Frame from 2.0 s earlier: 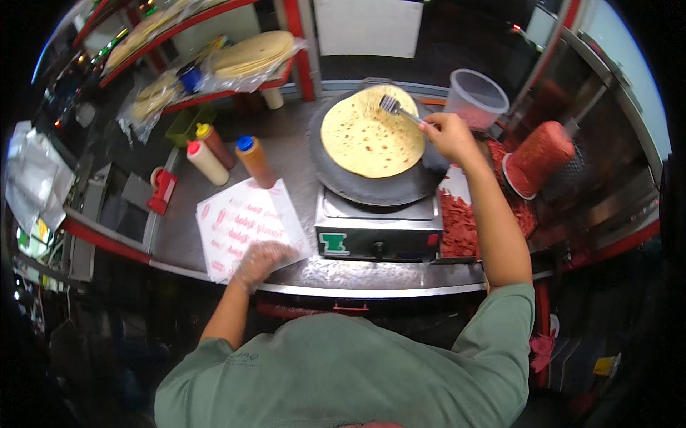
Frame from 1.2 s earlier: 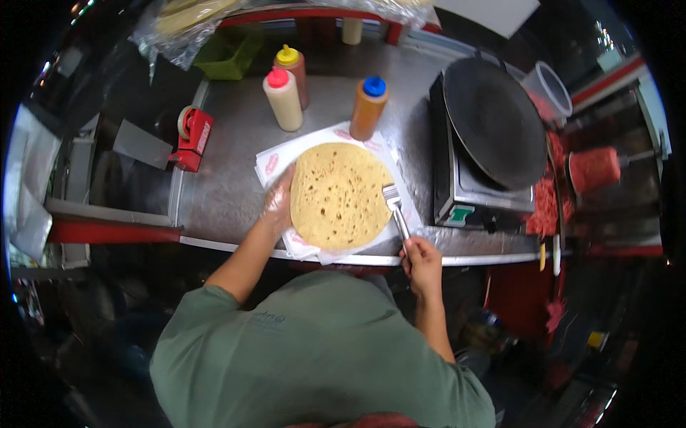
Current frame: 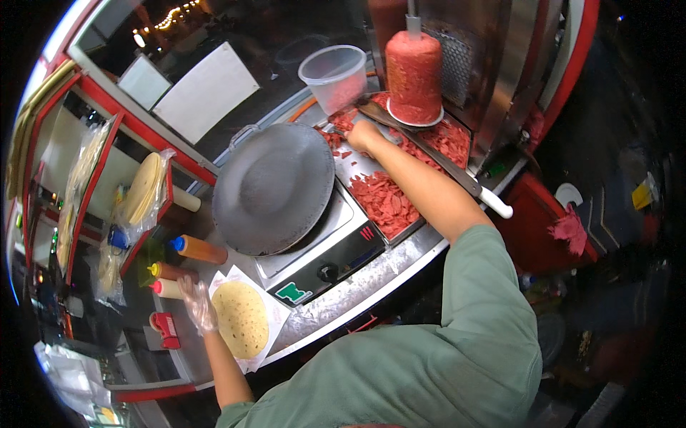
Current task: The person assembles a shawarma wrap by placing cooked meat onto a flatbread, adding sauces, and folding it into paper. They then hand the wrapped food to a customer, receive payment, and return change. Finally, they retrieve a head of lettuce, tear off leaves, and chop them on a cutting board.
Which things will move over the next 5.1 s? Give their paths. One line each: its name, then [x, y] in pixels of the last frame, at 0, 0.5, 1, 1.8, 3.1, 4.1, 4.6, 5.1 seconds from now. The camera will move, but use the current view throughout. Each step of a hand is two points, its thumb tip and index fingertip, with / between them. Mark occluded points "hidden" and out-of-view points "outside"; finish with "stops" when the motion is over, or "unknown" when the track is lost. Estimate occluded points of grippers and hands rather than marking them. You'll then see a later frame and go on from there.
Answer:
metal tongs: [339, 131] [307, 115] [273, 310] [276, 316] [375, 154] [258, 205] [263, 311] [257, 325]
portion of sliced red meat: [333, 139] [292, 117] [256, 311] [253, 317] [248, 319] [248, 319] [248, 319] [246, 324]
left hand: [202, 286]/[181, 279] [219, 342]/[201, 333] [244, 336]/[220, 318] [245, 334]/[231, 321] [243, 319]/[231, 312] [234, 342]/[206, 333] [247, 337]/[230, 319] [234, 339]/[229, 335]
right hand: [341, 132]/[355, 138] [334, 115]/[348, 129] [285, 315]/[294, 316] [300, 325]/[289, 305] [386, 155]/[398, 165] [288, 212]/[290, 204] [282, 327]/[279, 318] [276, 336]/[267, 322]

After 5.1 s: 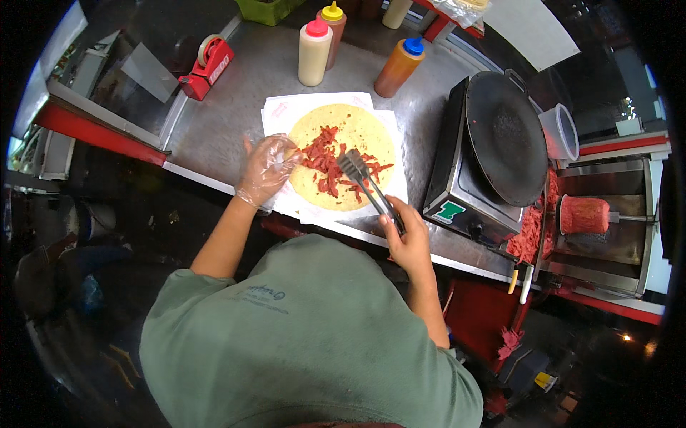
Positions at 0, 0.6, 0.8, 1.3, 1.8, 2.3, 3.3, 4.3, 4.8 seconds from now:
metal tongs: [369, 187] [366, 166] [387, 173] [389, 185] [364, 189] [508, 178] [523, 163] [371, 158] [387, 199]
portion of sliced red meat: [332, 164] [335, 161] [348, 167] [340, 163] [334, 163] [345, 163] stops
left hand: [299, 162]/[293, 151] [304, 153]/[299, 145] [338, 174]/[339, 158] [310, 155]/[309, 142] [322, 135]/[321, 121] [294, 136]/[292, 124] [295, 127]/[291, 118] [307, 170]/[310, 161] [332, 137]/[332, 127]
right hand: [380, 218]/[385, 198] [377, 196]/[386, 178] [390, 196]/[403, 182] [386, 209]/[403, 197] [370, 216]/[382, 198] [489, 219]/[496, 205] [525, 171]/[520, 183] [384, 185]/[387, 179] [397, 229]/[404, 220]

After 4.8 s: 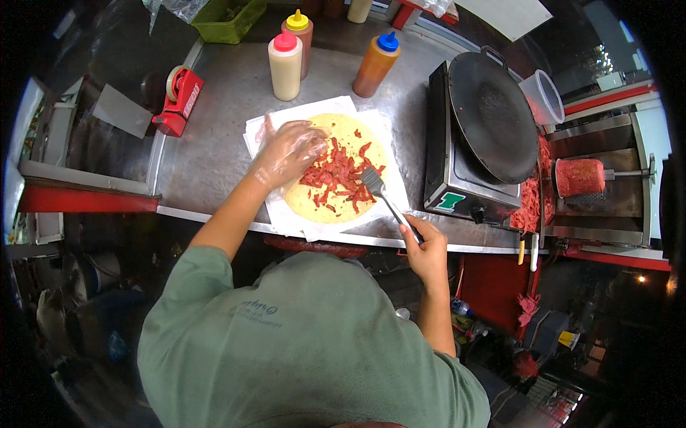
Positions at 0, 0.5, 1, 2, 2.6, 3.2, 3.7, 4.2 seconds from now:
metal tongs: [387, 200] [371, 157] [382, 213] [421, 198] [536, 160] [537, 166] [402, 187] [359, 182]
left hand: [320, 149]/[318, 138] [316, 148]/[302, 142] [277, 185]/[271, 173] [292, 191]/[288, 183] [321, 154]/[310, 149] [286, 176]/[272, 173] [279, 195]/[278, 188] [338, 199]/[334, 187]
right hand: [402, 228]/[406, 218] [372, 178]/[377, 164] [398, 234]/[399, 214] [408, 229]/[424, 203] [519, 161]/[517, 163] [524, 175]/[528, 167] [414, 212]/[421, 193] [372, 224]/[373, 205]

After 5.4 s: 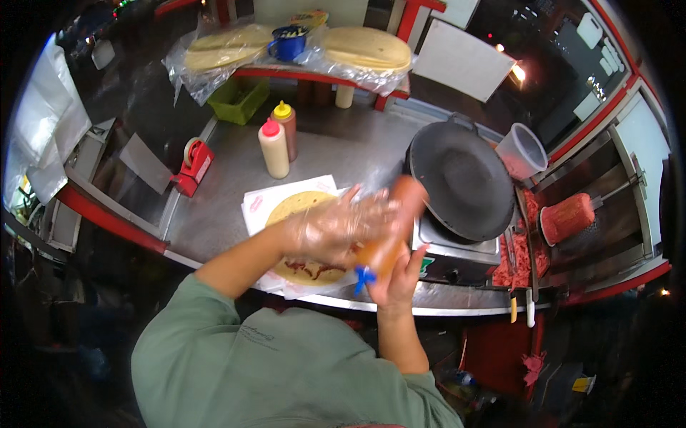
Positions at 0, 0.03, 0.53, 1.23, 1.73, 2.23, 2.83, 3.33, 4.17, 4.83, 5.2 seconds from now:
orange sauce bottle with blue cap: [389, 232] [394, 248] [328, 210] [357, 216] [378, 238] [321, 226] [229, 158] stops
white sauce bottle with pink cap: [274, 149] [274, 149] [274, 149] [274, 149] [274, 149] [274, 149] [280, 144] [394, 212] [389, 217] [338, 192] [303, 204]
left hand: [360, 244]/[390, 201] [342, 273]/[378, 235] [259, 306]/[269, 291] [280, 311]/[291, 300] [315, 306]/[324, 300] [282, 247]/[313, 252] [251, 154]/[223, 129] [292, 306]/[303, 286] [249, 311]/[250, 303] [239, 310]/[239, 307] [241, 306]/[240, 308]
right hand: [438, 235]/[422, 212] [431, 235]/[416, 214] [311, 215]/[331, 195] [356, 212]/[374, 198] [372, 229]/[387, 215] [305, 247]/[317, 217] [270, 166]/[289, 143] [375, 213]/[381, 203] [388, 207]/[410, 195] [333, 188]/[353, 178] [301, 196]/[318, 184]

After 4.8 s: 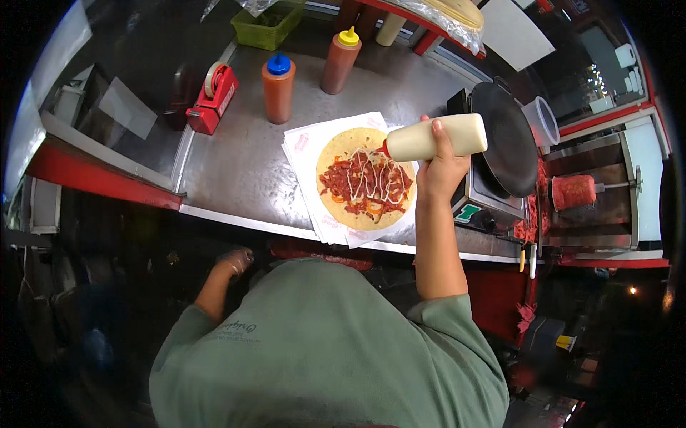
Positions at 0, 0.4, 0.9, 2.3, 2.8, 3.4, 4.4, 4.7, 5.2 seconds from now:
round flatbread: [364, 179] [364, 179] [364, 179] [364, 179] [364, 179] [364, 179] [364, 179] [364, 179] [378, 164]
portion of sliced red meat: [363, 182] [363, 182] [363, 182] [363, 182] [363, 182] [363, 182] [363, 182] [363, 182] [397, 168]
white sauce bottle with pink cap: [434, 139] [388, 147] [444, 161] [402, 149] [249, 113] [255, 103] stops
red sauce bottle with yellow cap: [340, 62] [340, 62] [340, 62] [340, 62] [340, 62] [423, 180] [390, 107] [387, 66] [391, 70]
left hand: [254, 260]/[252, 257] [252, 254]/[249, 256] [260, 253]/[255, 253] [330, 212]/[347, 214] [274, 101]/[233, 80] [357, 267]/[386, 250] [319, 173]/[321, 163] [315, 185]/[323, 174] [335, 158]/[329, 149]
right hand: [423, 134]/[435, 125] [379, 137]/[394, 125] [435, 157]/[439, 147] [386, 145]/[394, 137] [331, 93]/[363, 65] [410, 177]/[411, 153] [405, 91]/[385, 88] [395, 65]/[376, 58] [370, 96]/[377, 95]

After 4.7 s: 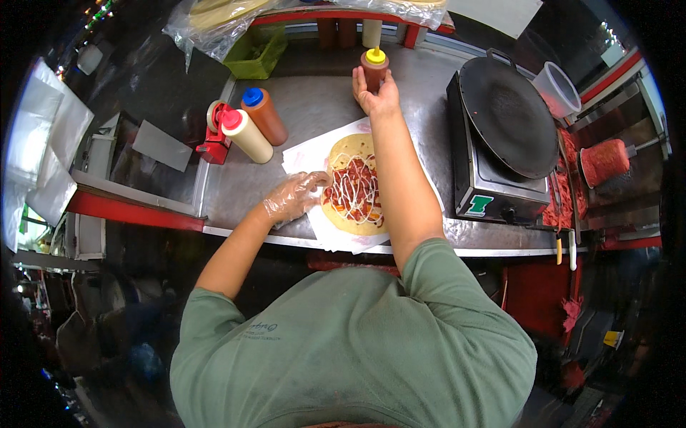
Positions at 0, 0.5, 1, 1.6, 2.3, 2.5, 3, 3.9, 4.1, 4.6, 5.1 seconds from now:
round flatbread: [354, 185] [373, 171] [363, 185] [378, 193] [376, 212] [368, 209] [360, 204] hidden hidden hidden hidden
portion of sliced red meat: [353, 190] [392, 171] hidden hidden hidden hidden hidden hidden hidden hidden hidden
printed white wrapping paper sheet: [352, 187] [352, 187] [352, 187] [352, 187] [359, 188] [357, 187] [353, 188] [368, 178] [369, 167] [354, 185] [349, 206]
left hand: [321, 200]/[327, 188] [338, 171]/[332, 164] [348, 196]/[353, 179] [356, 201]/[357, 178] [340, 219]/[360, 205] [329, 222]/[350, 209] [331, 226]/[346, 208] [354, 188]/[352, 165] [345, 184]/[344, 161] [292, 190]/[299, 192] [322, 226]/[325, 203]
right hand: [385, 68]/[366, 65] [364, 105]/[374, 102] [368, 155]/[373, 154] [372, 146]/[374, 144] [339, 239]/[338, 235] [344, 238]/[336, 229] [346, 225]/[344, 220] [364, 181]/[359, 167] [361, 185]/[362, 176] [371, 200]/[363, 188] [366, 223]/[358, 201]

